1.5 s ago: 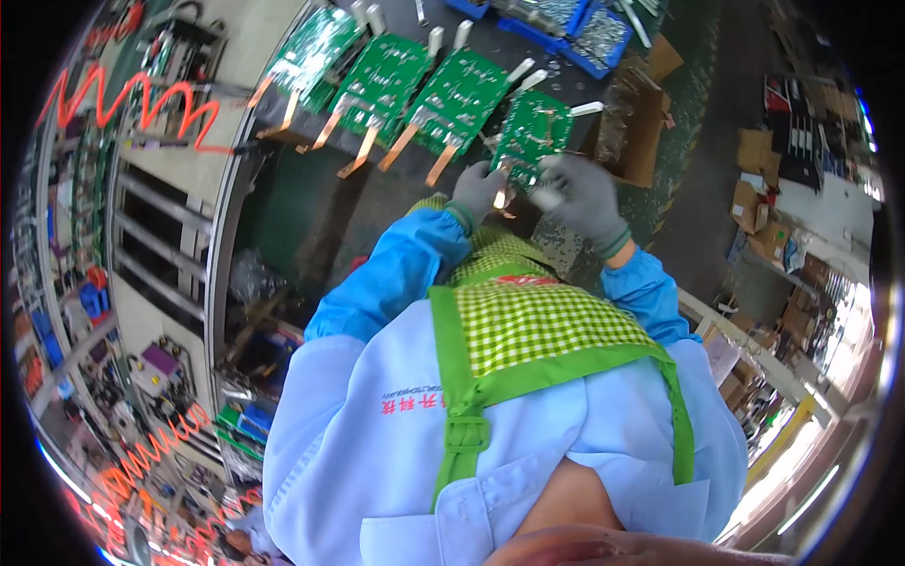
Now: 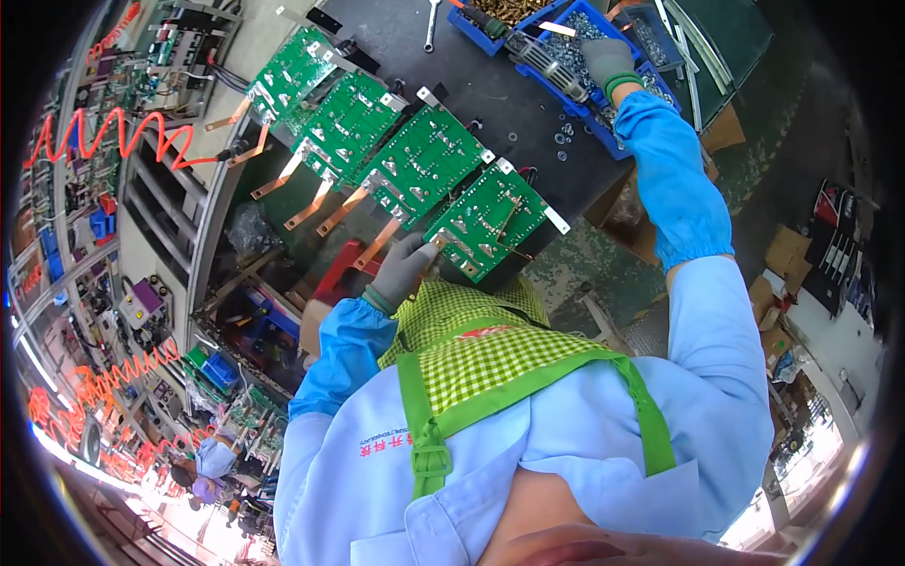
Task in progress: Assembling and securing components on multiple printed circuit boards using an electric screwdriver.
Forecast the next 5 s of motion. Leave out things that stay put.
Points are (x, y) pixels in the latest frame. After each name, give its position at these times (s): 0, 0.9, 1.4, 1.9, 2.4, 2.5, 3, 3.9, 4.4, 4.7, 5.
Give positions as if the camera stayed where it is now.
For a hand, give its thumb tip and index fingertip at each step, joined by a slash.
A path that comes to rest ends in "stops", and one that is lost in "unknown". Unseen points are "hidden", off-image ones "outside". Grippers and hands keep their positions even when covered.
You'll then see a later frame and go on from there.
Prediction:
bent copper strip: (433, 249) (421, 264) (414, 271) stops
left hand: (433, 245)/(439, 251) (442, 242)/(448, 245) (446, 238)/(451, 242) stops
right hand: (594, 51)/(593, 49) (438, 242)/(444, 231) (444, 228)/(452, 215) (469, 244)/(451, 219) (452, 242)/(451, 230) (450, 242)/(449, 231) (454, 234)/(460, 226) (449, 243)/(449, 234) (446, 241)/(456, 227) (447, 241)/(462, 228) (443, 250)/(456, 241)

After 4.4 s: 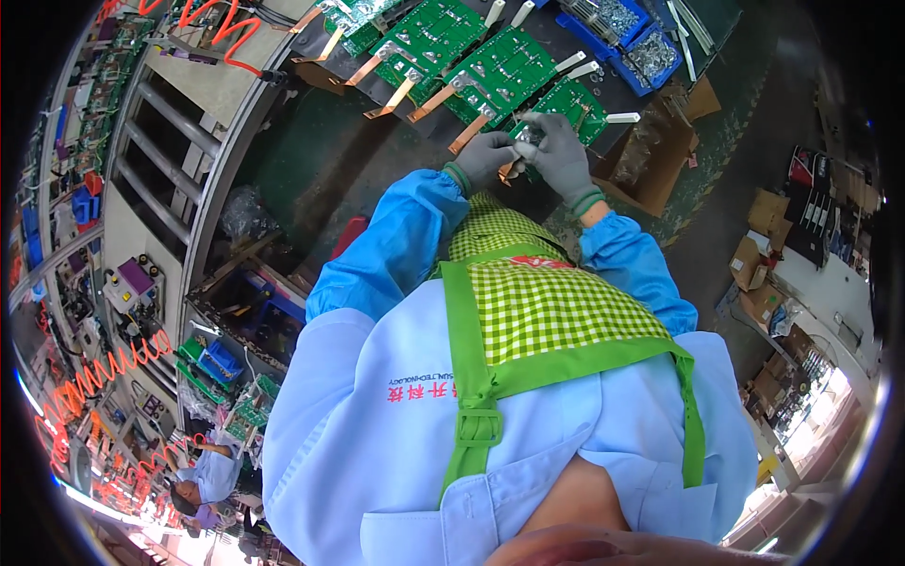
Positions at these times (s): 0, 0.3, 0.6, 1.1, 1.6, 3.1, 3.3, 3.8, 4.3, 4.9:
bent copper strip: hidden hidden hidden hidden hidden (676, 143) (610, 217) (684, 107) (640, 37) (578, 133)
left hand: (517, 152)/(521, 151) (514, 153)/(519, 152) (514, 155)/(518, 155) (484, 162)/(492, 170) (423, 159)/(416, 148) (530, 178)/(535, 187) (534, 170)/(540, 170) stops
right hand: (523, 145)/(530, 134) (523, 145)/(535, 135) (524, 151)/(532, 145) (596, 6)/outside outside (677, 141)/(669, 132) (621, 203)/(613, 193) (681, 113)/(670, 103) (626, 40)/(629, 43) (585, 156)/(589, 146)

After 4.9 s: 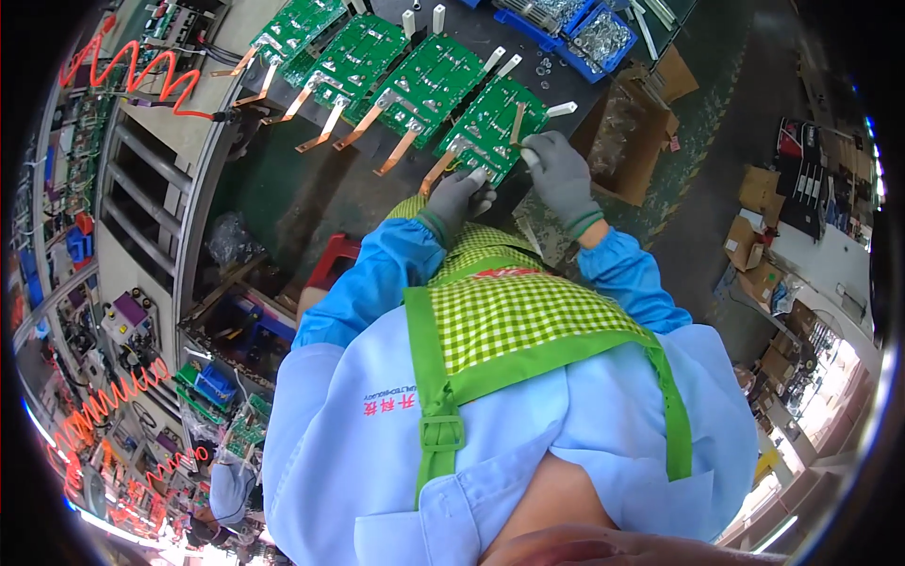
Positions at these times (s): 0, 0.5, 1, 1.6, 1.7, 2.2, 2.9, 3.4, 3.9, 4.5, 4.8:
bent copper strip: (516, 133) (528, 202) (491, 198) (485, 194) (481, 191) (476, 194) (468, 198) (469, 205) (478, 194) stops
left hand: (480, 170)/(487, 178) (482, 166)/(491, 173) (487, 176)/(495, 177) (490, 174)/(492, 180) (488, 171)/(490, 180) (481, 177)/(483, 186) (475, 185)/(478, 195) (477, 188)/(478, 196) (483, 187)/(484, 197) (484, 187)/(486, 191) (483, 181)/(487, 185)
right hand: (525, 156)/(529, 145) (526, 210)/(506, 221) (486, 207)/(475, 223) (482, 205)/(470, 217) (493, 202)/(481, 218) (585, 98)/(583, 96) (542, 97)/(544, 87) (563, 38)/(562, 31) (550, 6)/(546, 0) (564, 129)/(561, 117) (495, 179)/(496, 167)

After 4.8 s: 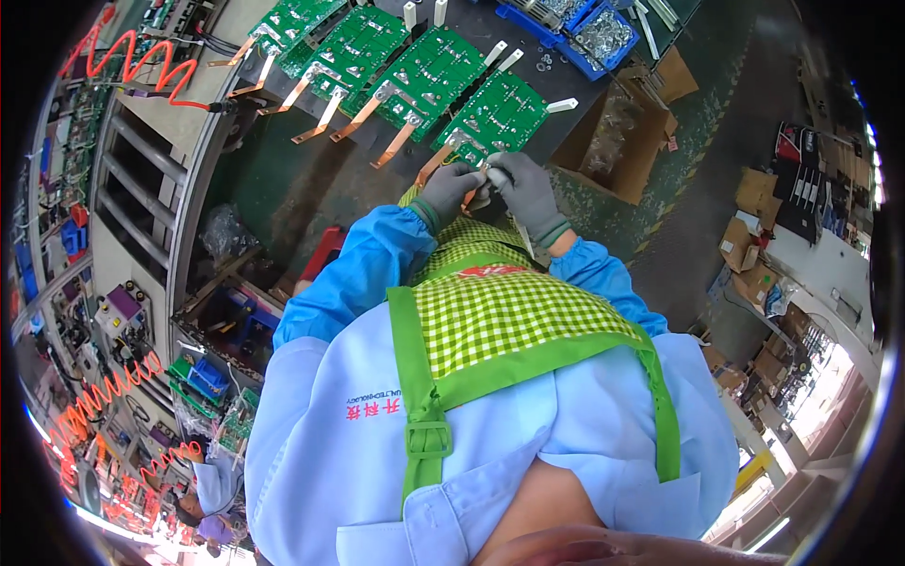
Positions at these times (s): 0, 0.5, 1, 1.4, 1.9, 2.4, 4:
power screwdriver: (540, 11) (540, 11) (540, 11) (540, 11) (540, 11) (540, 11) (513, 5)
left hand: (481, 175)/(485, 180) (485, 173)/(487, 176) (488, 172)/(488, 176) (487, 172)/(486, 175) (487, 177)/(491, 176) (489, 175)/(492, 173) outside
right hand: (493, 174)/(494, 162) (494, 161)/(495, 151) (498, 168)/(496, 159) (497, 170)/(495, 161) (493, 169)/(497, 161) (489, 170)/(495, 160) (526, 34)/outside

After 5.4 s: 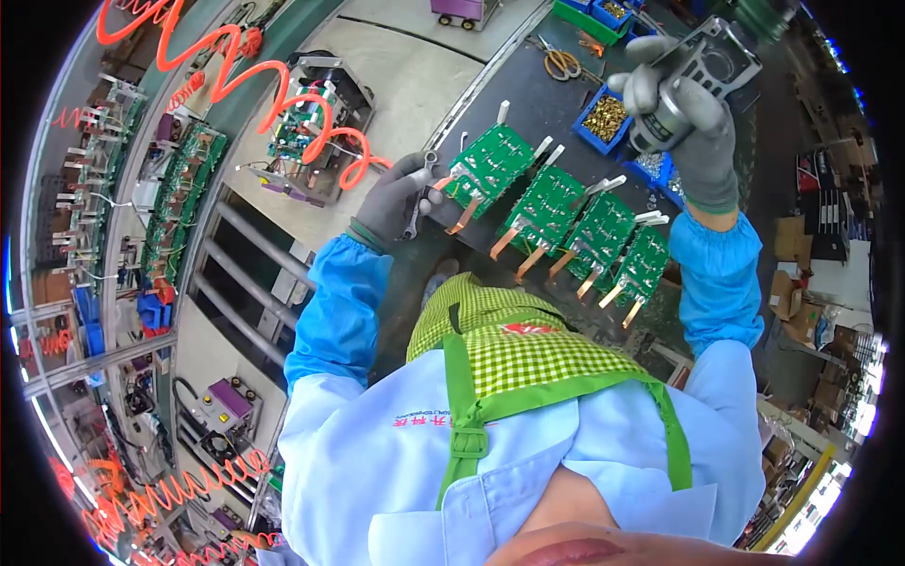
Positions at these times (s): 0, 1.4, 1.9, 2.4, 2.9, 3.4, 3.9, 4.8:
power screwdriver: (703, 78) (501, 85) (486, 77) (490, 80) (499, 72) (560, 113) (559, 125) (533, 123)
small steel wrench: (420, 195) hidden hidden hidden hidden (413, 277) (470, 236) (467, 234)
left hand: (425, 165)/(441, 157) (455, 186)/(464, 192) (448, 181)/(458, 186) (451, 179)/(460, 185) (446, 177)/(453, 179) (412, 267)/(427, 262) (476, 201)/(487, 210) (476, 202)/(484, 210)
right hand: (675, 87)/(633, 57) (455, 102)/(470, 73) (444, 97)/(457, 70) (456, 93)/(467, 71) (481, 79)/(479, 60) (557, 112)/(538, 83) (540, 132)/(528, 97) (521, 130)/(513, 95)

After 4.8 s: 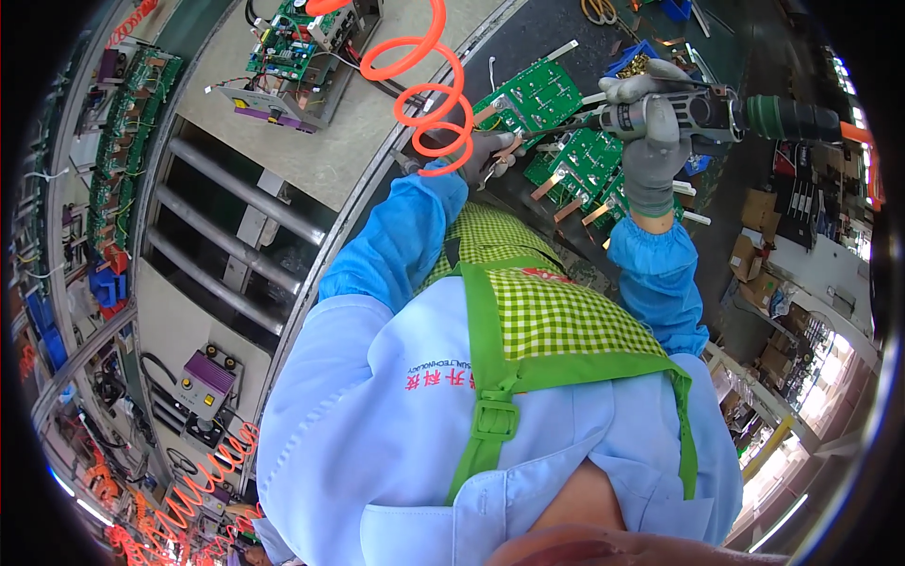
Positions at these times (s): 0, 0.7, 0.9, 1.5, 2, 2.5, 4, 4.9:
power screwdriver: (690, 115) (691, 107) (692, 109) (682, 107) (687, 110) (687, 113) (696, 111) (730, 193)
small steel wrench: (489, 171) (490, 169) (489, 169) (492, 167) (492, 169) (494, 166) (481, 166) (519, 200)
left hand: (509, 139)/(514, 147) (510, 135)/(518, 148) (511, 136)/(517, 151) (512, 137)/(519, 150) (513, 135)/(519, 148) (513, 137)/(519, 148) (507, 142)/(511, 133) (536, 177)/(544, 177)
right hand: (661, 108)/(654, 65) (655, 102)/(647, 71) (660, 108)/(653, 79) (640, 105)/(635, 72) (650, 99)/(640, 69) (652, 101)/(643, 73) (683, 103)/(670, 71) (704, 180)/(709, 146)

